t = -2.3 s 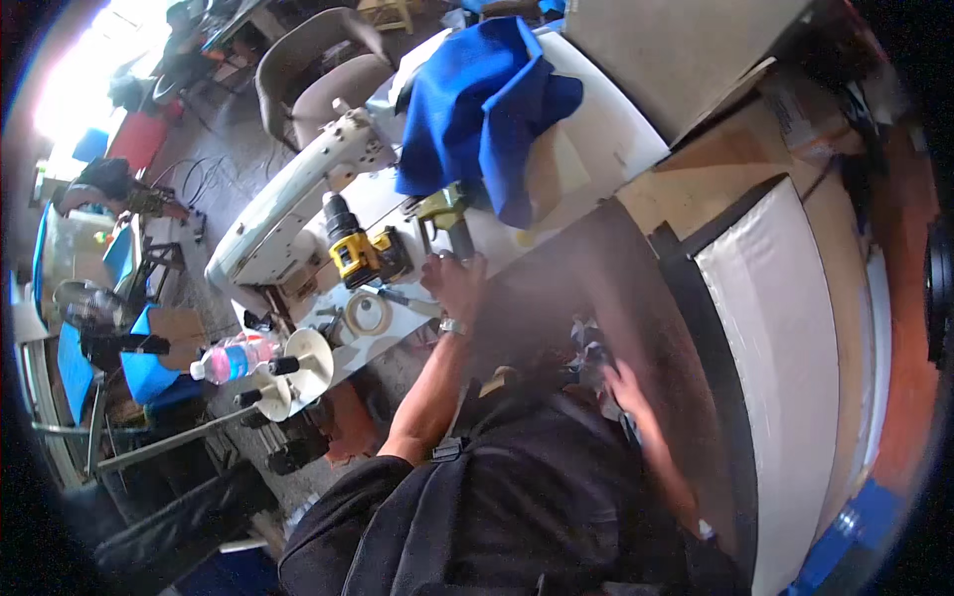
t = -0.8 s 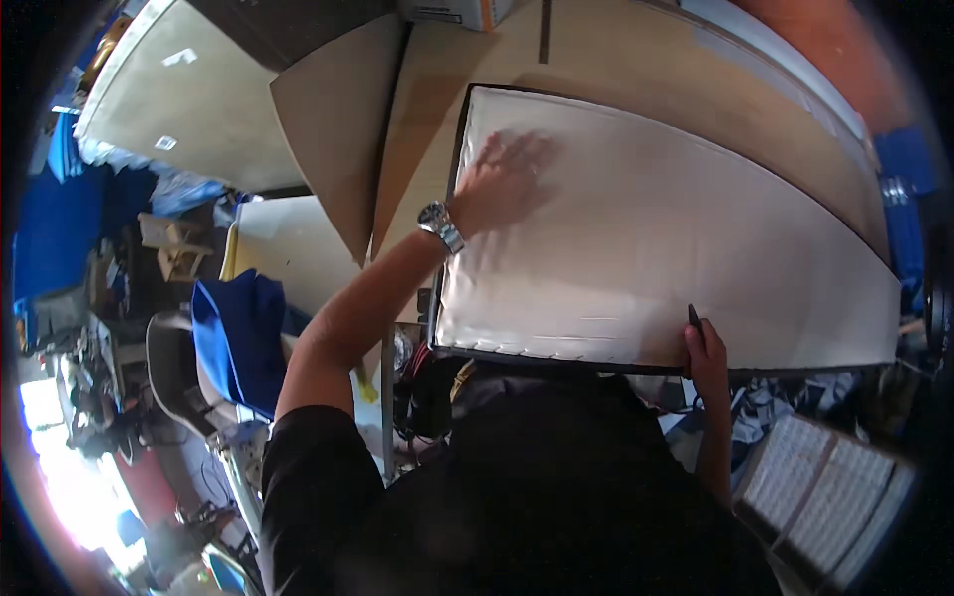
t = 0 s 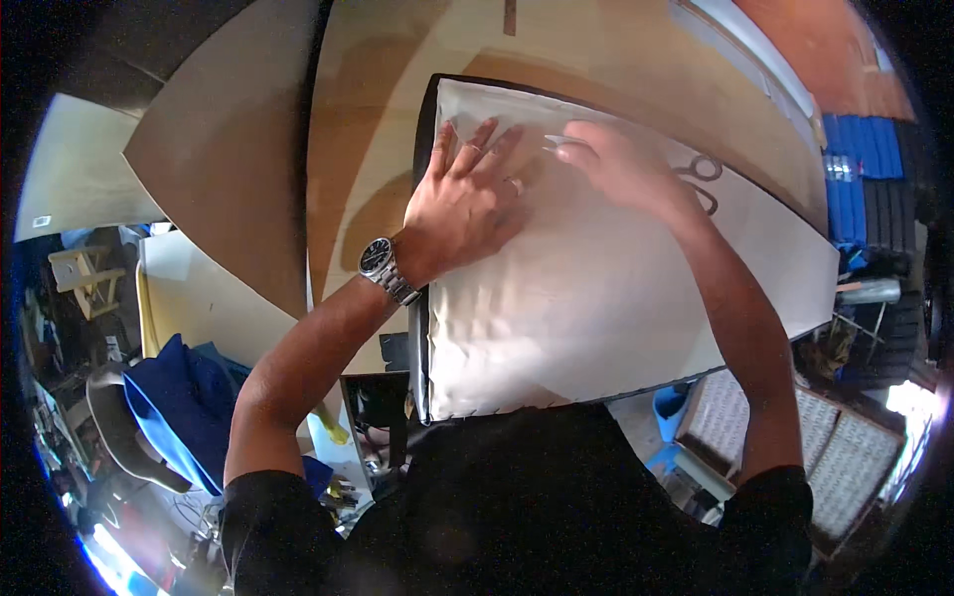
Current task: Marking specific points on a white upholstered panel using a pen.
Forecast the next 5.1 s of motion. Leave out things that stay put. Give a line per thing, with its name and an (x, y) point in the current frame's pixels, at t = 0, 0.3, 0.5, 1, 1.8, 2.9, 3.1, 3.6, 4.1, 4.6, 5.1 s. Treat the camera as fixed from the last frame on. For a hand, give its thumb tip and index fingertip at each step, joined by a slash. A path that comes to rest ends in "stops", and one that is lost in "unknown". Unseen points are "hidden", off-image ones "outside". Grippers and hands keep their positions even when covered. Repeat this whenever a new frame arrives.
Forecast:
black-handled metal scissors: (638, 164) (635, 150) (636, 144) (630, 128) (618, 126) (605, 212) (588, 228) (628, 184) (622, 182) (607, 117) (562, 63)
right hand: (567, 151)/(579, 150) (557, 149)/(572, 141) (559, 147)/(572, 137) (555, 143)/(569, 135) (566, 145)/(573, 150) (550, 151)/(558, 171) (549, 148)/(557, 170) (556, 141)/(566, 154) (550, 140)/(560, 134) (545, 131)/(539, 120) (537, 122)/(518, 123)

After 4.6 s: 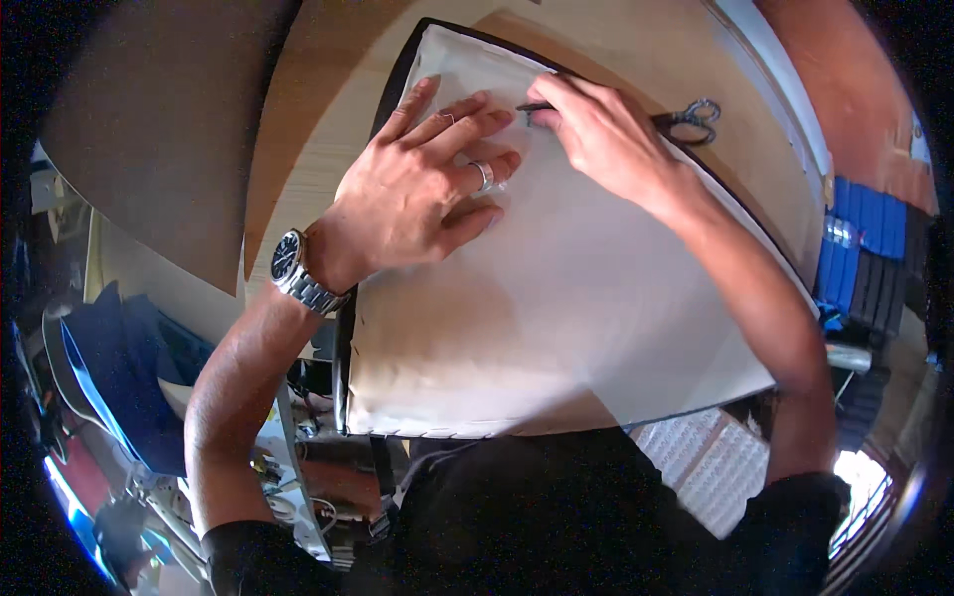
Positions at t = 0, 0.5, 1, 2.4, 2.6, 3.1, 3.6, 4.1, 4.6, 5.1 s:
black-handled metal scissors: (626, 118) (584, 55) (556, 57) (618, 87) (617, 93) (620, 191) (600, 199) (617, 226) (596, 375) (565, 397)
left hand: (487, 207)/(510, 162) (475, 217)/(500, 167) (469, 226)/(476, 175) (490, 147)/(500, 139) (487, 151)/(499, 141) (498, 132)/(498, 124) (502, 142)/(502, 124) (477, 153)/(484, 138) (441, 381)/(463, 314) (426, 408)/(459, 382)
right hand: (549, 116)/(544, 101) (541, 103)/(518, 99) (545, 121)/(532, 117) (558, 132)/(545, 122) (567, 133)/(549, 126) (548, 161)/(554, 145) (518, 147)/(532, 137) (556, 184)/(574, 170) (562, 353)/(571, 349) (511, 373)/(526, 354)

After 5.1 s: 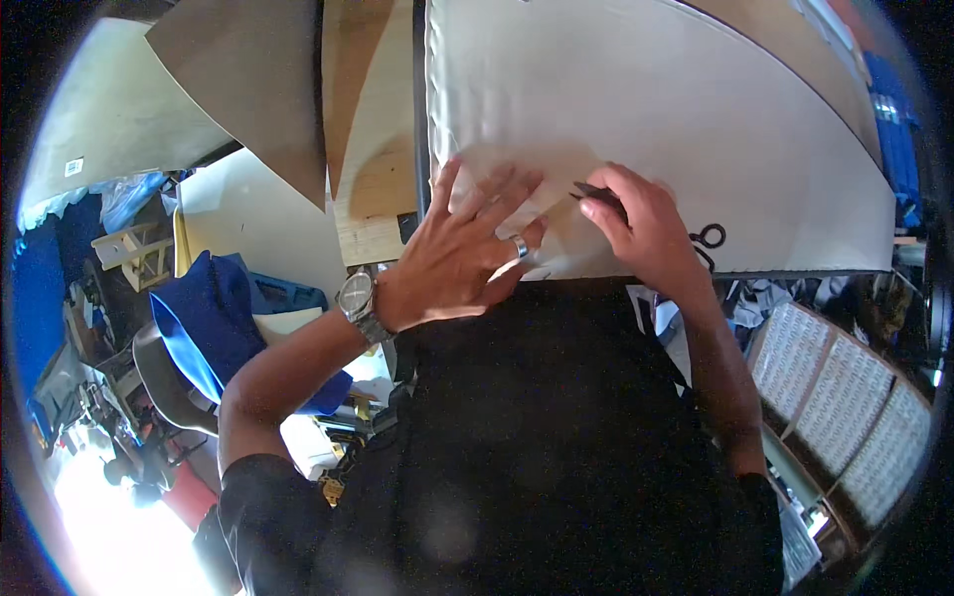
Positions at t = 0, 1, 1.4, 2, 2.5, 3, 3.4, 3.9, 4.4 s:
black-handled metal scissors: (648, 222) (644, 224) (651, 214) (671, 210) (676, 235) (667, 244) (655, 239) (600, 270) (583, 280)
left hand: (515, 264)/(540, 223) (508, 274)/(539, 209) (507, 279)/(538, 227) (528, 287)/(545, 231) (537, 276)/(550, 232) (538, 269)/(551, 236) (530, 276)/(538, 243) (520, 293)/(538, 241) (512, 295)/(525, 251)
right hand: (587, 204)/(598, 188) (590, 202)/(601, 188) (564, 204)/(572, 173) (571, 205)/(576, 190) (585, 203)/(598, 197) (593, 203)/(606, 208) (585, 220)/(606, 229) (559, 232)/(572, 254) (554, 247)/(556, 270)

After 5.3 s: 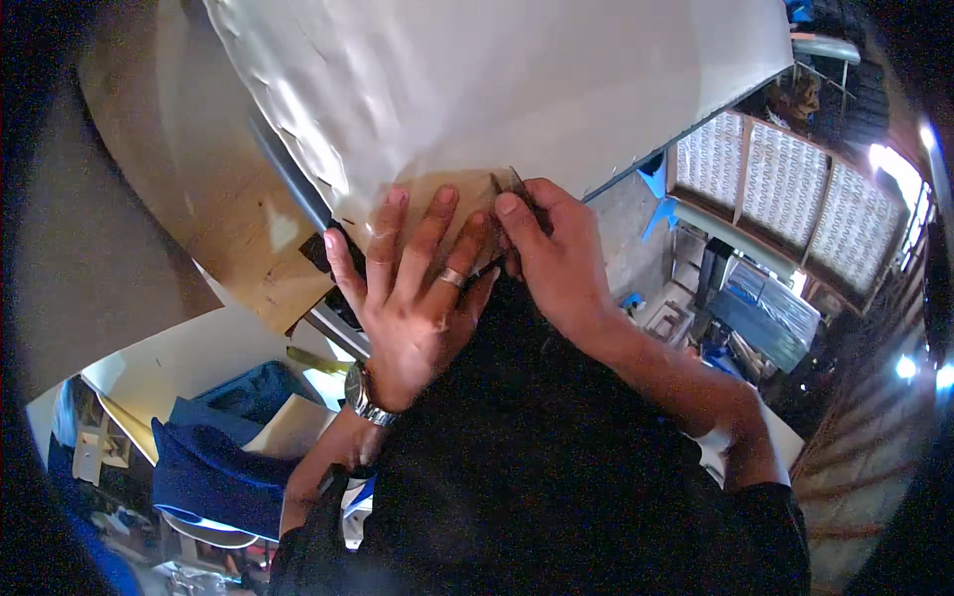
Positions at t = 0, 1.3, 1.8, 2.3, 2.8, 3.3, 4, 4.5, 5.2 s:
black-handled metal scissors: (537, 223) (584, 120) (523, 46) (412, 67) (430, 129) (437, 91) (449, 35) (435, 5) (579, 106)
left hand: (475, 268)/(475, 223) (480, 265)/(469, 207) (475, 264)/(468, 200) (491, 251)/(452, 195) (468, 225)/(501, 220) (513, 245)/(535, 241) (446, 180)/(443, 168) (455, 183)/(443, 169) (456, 167)/(445, 158)
right hand: (499, 201)/(505, 217) (490, 151)/(490, 133) (474, 133)/(470, 125) (446, 129)/(423, 142) (420, 184)/(420, 179) (472, 150)/(465, 161) (462, 129)/(437, 143) (466, 119)/(435, 118) (496, 160)/(491, 119)

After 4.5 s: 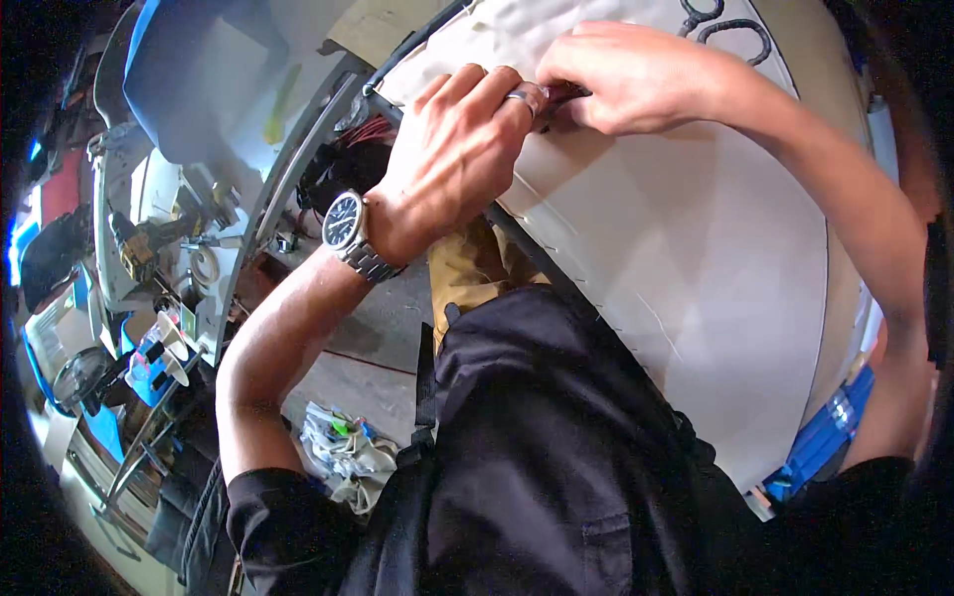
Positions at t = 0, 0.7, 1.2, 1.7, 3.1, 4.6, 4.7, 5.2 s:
black-handled metal scissors: (659, 63) (629, 214) (582, 247) (570, 238) (758, 345) (779, 345) (784, 351) (723, 363)
left hand: (512, 124)/(524, 107) (529, 115)/(533, 109) (512, 111)/(533, 113) (524, 69)/(533, 62) (692, 321)/(737, 309) (700, 326)/(732, 310) (703, 329)/(738, 314) (698, 328)/(728, 313)
right hand: (573, 119)/(563, 103) (546, 153)/(582, 137) (526, 149)/(559, 151) (547, 184)/(580, 201) (743, 300)/(749, 301) (752, 289)/(752, 295) (744, 299)/(751, 312) (733, 299)/(733, 309)

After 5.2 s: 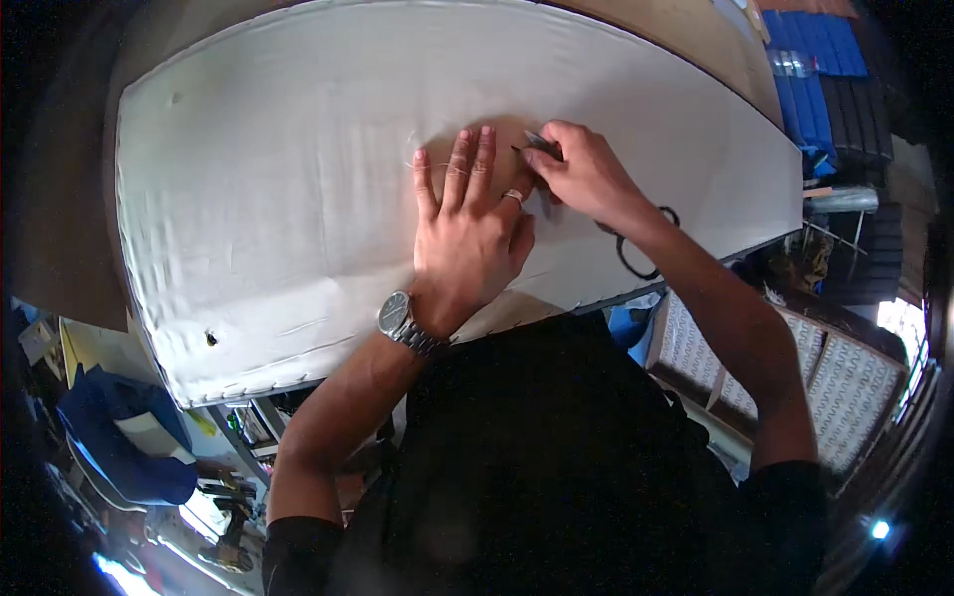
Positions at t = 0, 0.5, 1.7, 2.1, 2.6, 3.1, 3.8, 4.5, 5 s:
black-handled metal scissors: (593, 200) (574, 215) (527, 64) (483, 97) (519, 29) (511, 47) (510, 46) (609, 184) (577, 201)
left hand: (521, 219)/(528, 171) (511, 222)/(522, 176) (487, 216)/(496, 166) (472, 220)/(489, 167) (467, 158)/(460, 141) (462, 163)/(465, 139) (465, 165)/(463, 149) (478, 169)/(489, 155) (474, 149)/(488, 139)
right hand: (526, 150)/(542, 153) (521, 149)/(553, 135) (486, 119)/(474, 111) (466, 131)/(460, 136) (501, 71)/(486, 73) (494, 96)/(462, 93) (491, 111)/(470, 117) (563, 172)/(566, 161) (508, 179)/(525, 170)

